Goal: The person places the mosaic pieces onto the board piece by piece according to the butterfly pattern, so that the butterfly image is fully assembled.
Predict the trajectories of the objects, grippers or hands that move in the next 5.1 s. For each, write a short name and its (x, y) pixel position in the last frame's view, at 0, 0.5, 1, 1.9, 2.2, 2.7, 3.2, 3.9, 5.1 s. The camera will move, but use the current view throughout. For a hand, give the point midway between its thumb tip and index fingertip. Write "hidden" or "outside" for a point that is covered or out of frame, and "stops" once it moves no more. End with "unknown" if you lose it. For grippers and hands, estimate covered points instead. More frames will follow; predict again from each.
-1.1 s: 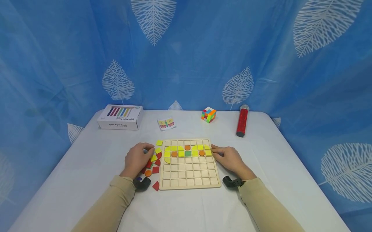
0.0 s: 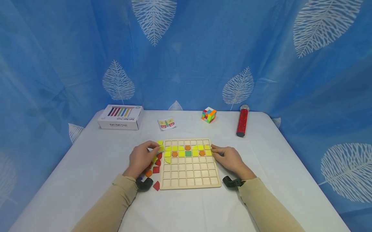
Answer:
yellow square tile: (160, 149) (173, 158) (175, 161) stops
yellow square tile: (160, 142) (160, 142) (160, 142) (161, 143) (158, 146) (158, 146) (158, 147) (165, 150) (182, 158)
left hand: (160, 149) (173, 157) (175, 160) (160, 146) (156, 147) (157, 148) (156, 147) (164, 149) (181, 159)

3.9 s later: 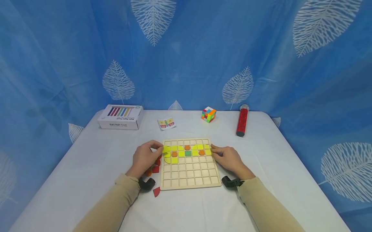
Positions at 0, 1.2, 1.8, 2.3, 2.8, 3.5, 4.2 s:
yellow square tile: (165, 150) (181, 158) stops
green square tile: (146, 152) (146, 152) (146, 152) (146, 152) (148, 152) (148, 151) (174, 154)
left hand: (163, 149) (181, 158) (179, 157) (146, 146) (148, 153) (146, 150) (173, 154)

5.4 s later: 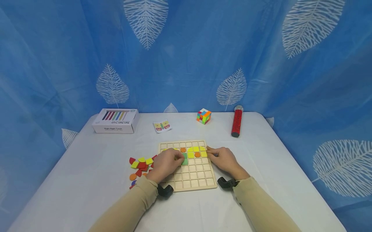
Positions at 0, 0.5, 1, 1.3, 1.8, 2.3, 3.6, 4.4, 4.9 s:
yellow square tile: (135, 164) (135, 164) (135, 164) (135, 164) (135, 164) (136, 165) (180, 160) (191, 162) (191, 162)
left hand: (184, 162) (168, 154) (132, 154) (131, 159) (132, 162) (134, 163) (179, 157) (192, 160) (159, 149)

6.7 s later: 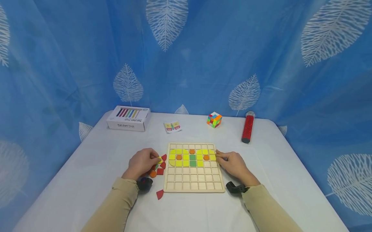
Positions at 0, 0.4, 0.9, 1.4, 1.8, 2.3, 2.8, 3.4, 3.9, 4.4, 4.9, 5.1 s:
yellow square tile: (160, 160) (158, 158) (172, 157) (204, 161) (208, 164) stops
left hand: (160, 161) (158, 158) (170, 156) (205, 160) (209, 162) (205, 162) (152, 154) (154, 161) (154, 161) (152, 158) (153, 159) (159, 155)

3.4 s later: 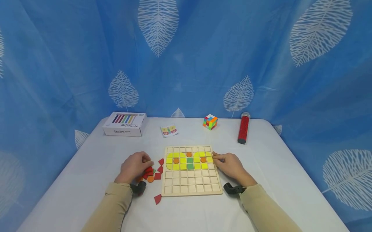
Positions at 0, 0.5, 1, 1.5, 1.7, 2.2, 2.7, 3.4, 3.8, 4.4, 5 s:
yellow quarter-circle tile: (149, 163) (148, 162) (149, 162) (150, 161) (154, 157) (198, 162) (212, 166) stops
red quarter-circle tile: hidden hidden hidden hidden hidden hidden hidden hidden hidden (140, 164) (148, 159)
left hand: (151, 164) (150, 165) (149, 162) (150, 163) (155, 159) (199, 162) (212, 166) (211, 166) (204, 160) (137, 165) (149, 161)

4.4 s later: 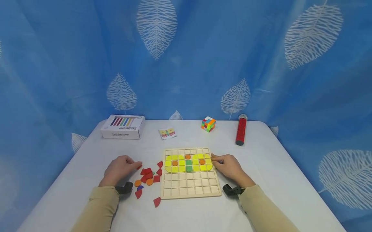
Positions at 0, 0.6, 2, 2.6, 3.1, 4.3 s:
red quarter-circle tile: (139, 166) (147, 161) (168, 177) stops
left hand: (137, 168) (149, 163) (170, 180) (169, 179) (169, 179) (149, 163)

